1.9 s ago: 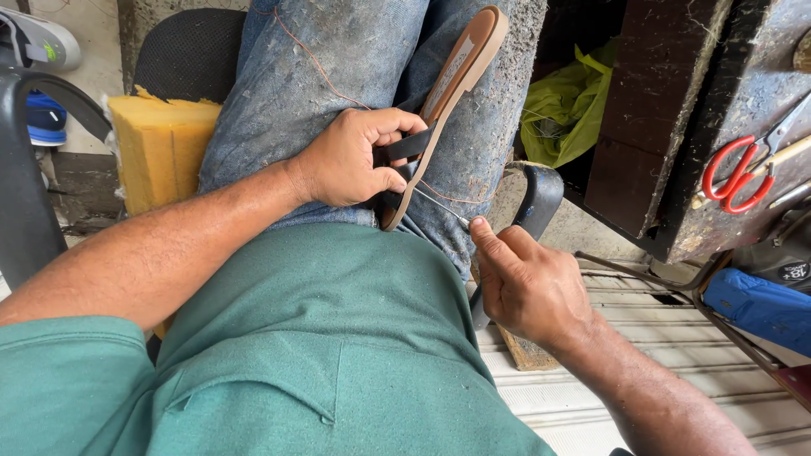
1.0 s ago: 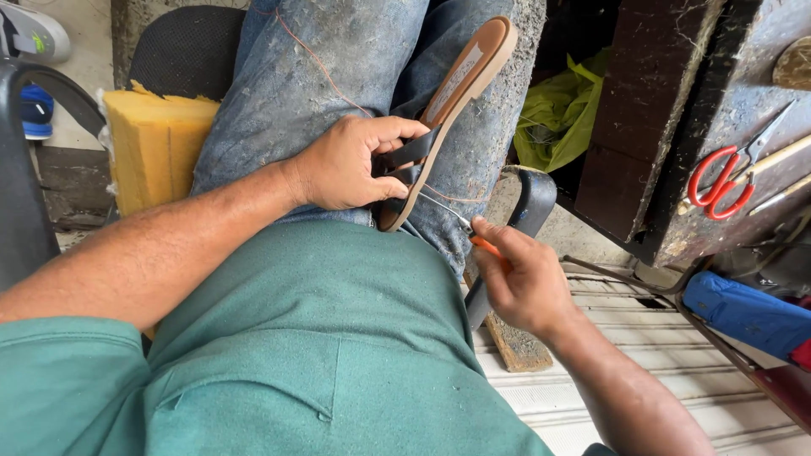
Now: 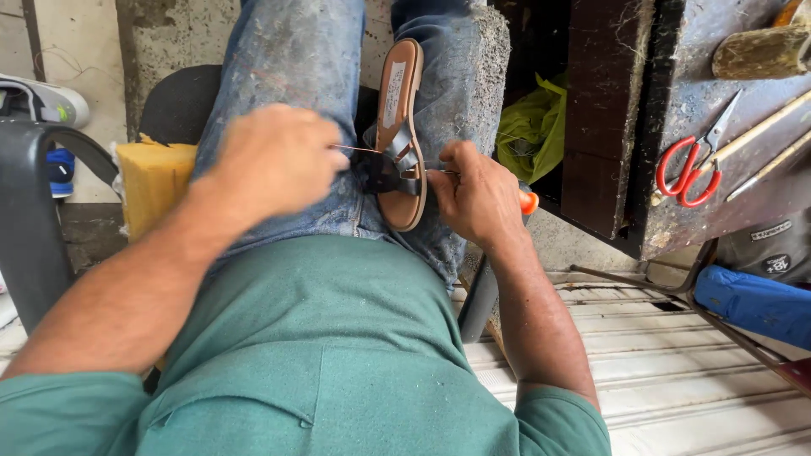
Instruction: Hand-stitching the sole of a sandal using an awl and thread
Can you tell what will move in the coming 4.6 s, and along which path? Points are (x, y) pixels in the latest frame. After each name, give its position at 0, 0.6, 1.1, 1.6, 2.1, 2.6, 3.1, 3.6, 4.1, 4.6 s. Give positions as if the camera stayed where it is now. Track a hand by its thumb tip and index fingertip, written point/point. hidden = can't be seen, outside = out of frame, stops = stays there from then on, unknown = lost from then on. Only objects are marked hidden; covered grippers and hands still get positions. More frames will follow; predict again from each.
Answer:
orange-handled stitching awl: (488, 190) (499, 191) (501, 187) (502, 195) (496, 208) (485, 189) (573, 196) (476, 248) (522, 272) (581, 245)
long light-brown thread: (345, 147) (327, 111) (361, 155) (309, 152) (298, 151) (299, 157) (448, 176) (433, 191) (442, 193) (449, 160)
left hand: (343, 154)/(334, 134) (275, 65)/(277, 66) (307, 112)/(294, 134) (406, 168)/(381, 180) (409, 179)/(385, 181) (405, 176)/(373, 187) (373, 207)/(378, 140) (372, 165)/(369, 118) (415, 228)/(405, 126) (420, 224)/(409, 135)
right hand: (430, 173)/(449, 158) (442, 175)/(455, 181) (443, 174)/(455, 180) (437, 174)/(453, 182) (437, 170)/(449, 177) (421, 181)/(431, 178) (482, 203)/(519, 180) (434, 246)/(445, 231) (474, 284)/(486, 270) (500, 203)/(529, 230)

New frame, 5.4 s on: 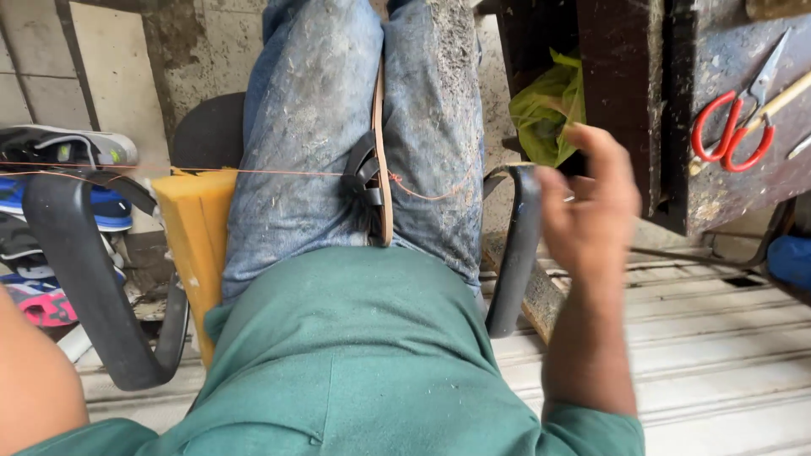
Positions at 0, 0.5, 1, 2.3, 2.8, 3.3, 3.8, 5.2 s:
tan sandal with black straps: (378, 152) (372, 148) (379, 141) (415, 133) (419, 134) (421, 136) stops
orange-handled stitching awl: (569, 198) hidden hidden (469, 254) (469, 255) (482, 254) (477, 252) (465, 250)
long light-brown thread: (285, 172) (283, 167) (280, 160) (297, 149) stops
right hand: (536, 169)/(562, 127) (376, 206)/(410, 182) (399, 206)/(429, 149) (472, 270)/(469, 239) (473, 269)/(467, 241) (493, 272)/(481, 244) (491, 272)/(472, 246) (469, 264)/(465, 238)

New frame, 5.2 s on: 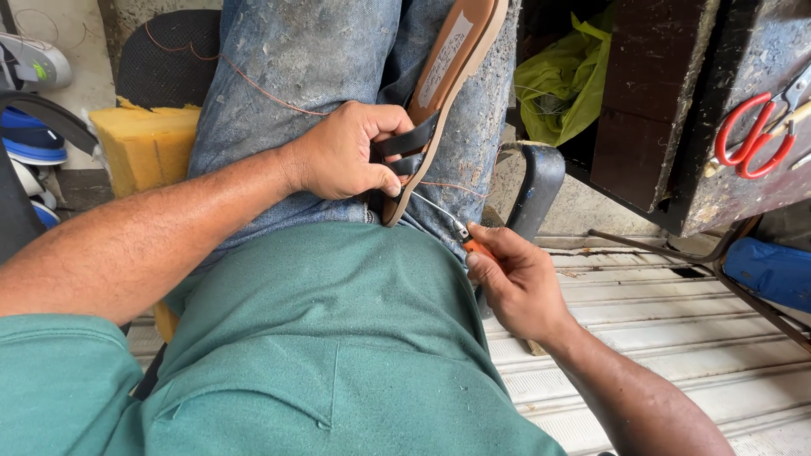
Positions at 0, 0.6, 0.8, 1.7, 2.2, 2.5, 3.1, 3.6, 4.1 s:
tan sandal with black straps: (438, 109) (439, 108) (438, 108) (437, 106) (434, 110) (424, 103) (407, 100) (427, 83) (439, 85)
orange-handled stitching awl: (468, 239) (467, 239) (466, 239) (463, 235) (464, 236) (467, 216) (458, 213) (543, 159) (541, 140)
long light-brown thread: (289, 106) (289, 106) (289, 106) (289, 106) (289, 106) (289, 106) (289, 106) (289, 106) (293, 66)
left hand: (400, 191)/(409, 161) (399, 191)/(408, 162) (398, 191)/(408, 161) (395, 188)/(405, 159) (398, 202)/(419, 145) (389, 200)/(414, 108) (396, 200)/(412, 103) (424, 153)/(418, 52) (189, 45)/(193, 38)
right hand: (470, 255)/(469, 226) (464, 258)/(464, 231) (465, 258)/(463, 230) (457, 250)/(456, 224) (463, 249)/(460, 221) (469, 236)/(459, 200) (456, 227)/(442, 190) (471, 138)/(470, 137) (501, 129)/(494, 126)

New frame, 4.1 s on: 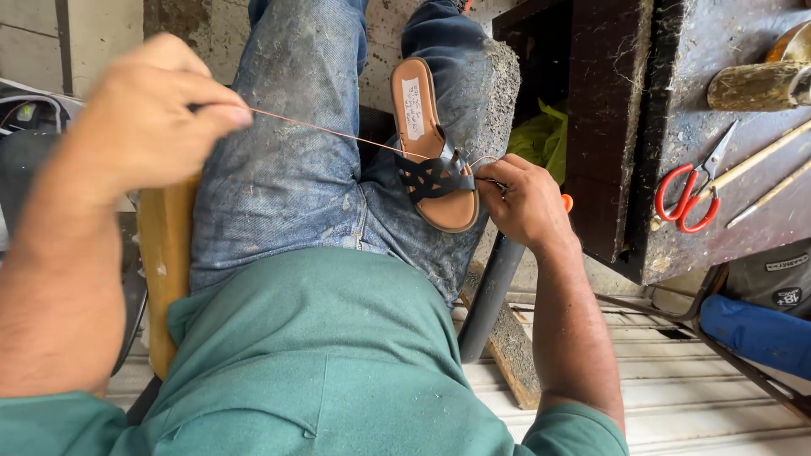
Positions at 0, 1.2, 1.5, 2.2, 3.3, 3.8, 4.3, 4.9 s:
tan sandal with black straps: (431, 147) (431, 147) (429, 146) (427, 147) (415, 155) (417, 153) (410, 146) (399, 140)
orange-handled stitching awl: (513, 193) (514, 195) (510, 191) (509, 195) (494, 192) (569, 191) (490, 255) (502, 251)
long light-brown thread: (317, 128) (394, 143) (360, 106) (338, 120) (334, 129) (473, 180) (450, 170) (439, 192)
left hand: (244, 111)/(246, 106) (372, 140)/(373, 139) (299, 74)/(307, 80) (447, 151)/(418, 178) (426, 171)/(382, 192) (425, 174)/(411, 151) (370, 118)/(366, 102) (406, 205)/(412, 137)
right hand: (481, 182)/(475, 180) (480, 186)/(476, 183) (479, 184)/(473, 183) (468, 181)/(464, 180) (440, 192)/(444, 187) (485, 192)/(536, 189) (481, 209)/(497, 182) (467, 260)/(464, 245)

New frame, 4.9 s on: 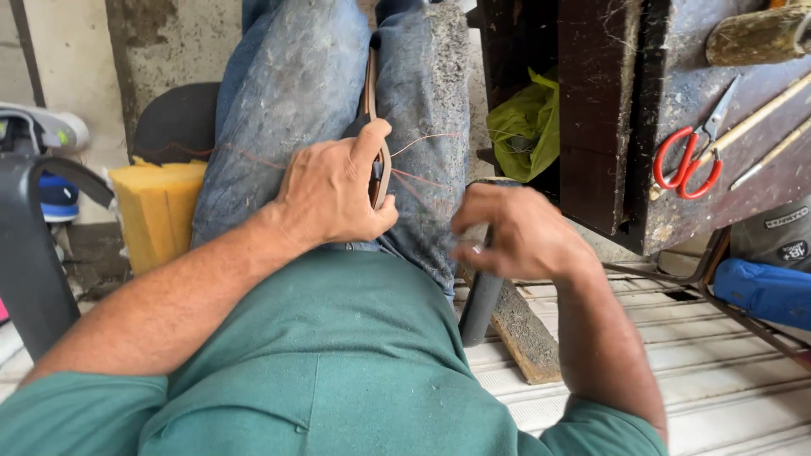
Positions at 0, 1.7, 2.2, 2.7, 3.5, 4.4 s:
tan sandal with black straps: (374, 133) (353, 155) (359, 149) (377, 144) (383, 146) (385, 149)
orange-handled stitching awl: (492, 241) (394, 185) (420, 222) (478, 262) (438, 253) (437, 253)
long light-brown thread: (424, 181) hidden hidden (293, 137) stops
right hand: (455, 252)/(452, 237) (334, 188)/(385, 163) (358, 194)/(382, 179) (460, 222)/(485, 186) (439, 276)/(436, 242) (441, 274)/(437, 242)

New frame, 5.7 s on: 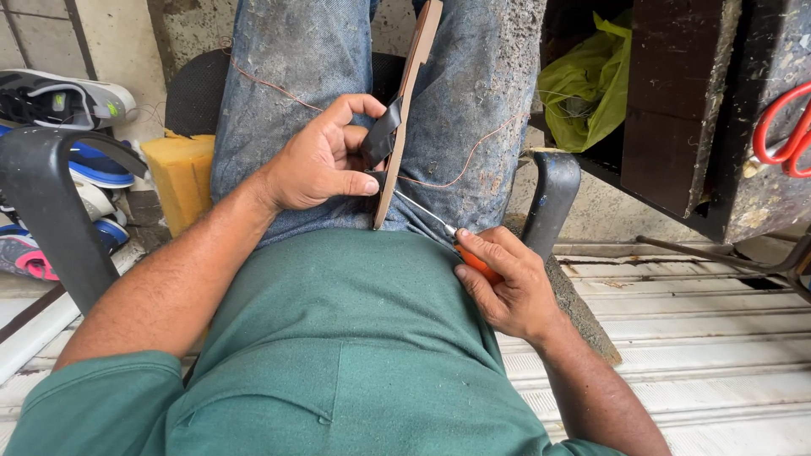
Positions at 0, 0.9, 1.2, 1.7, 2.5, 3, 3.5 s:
tan sandal with black straps: (400, 117) (389, 129) (384, 130) stops
orange-handled stitching awl: (460, 244) (475, 240) (466, 235) (475, 237) (477, 237) (462, 223) (458, 228)
left hand: (381, 190)/(389, 114) (387, 201)/(392, 132) (381, 200)/(386, 136) (389, 207)/(398, 122) (395, 201)/(390, 105) (389, 197)/(396, 114) (386, 196)/(400, 116)
right hand: (460, 266)/(456, 231) (478, 255)/(465, 232) (476, 251)/(456, 226) (483, 253)/(465, 230) (481, 253)/(470, 228) (473, 247)/(450, 222) (465, 247)/(450, 225)

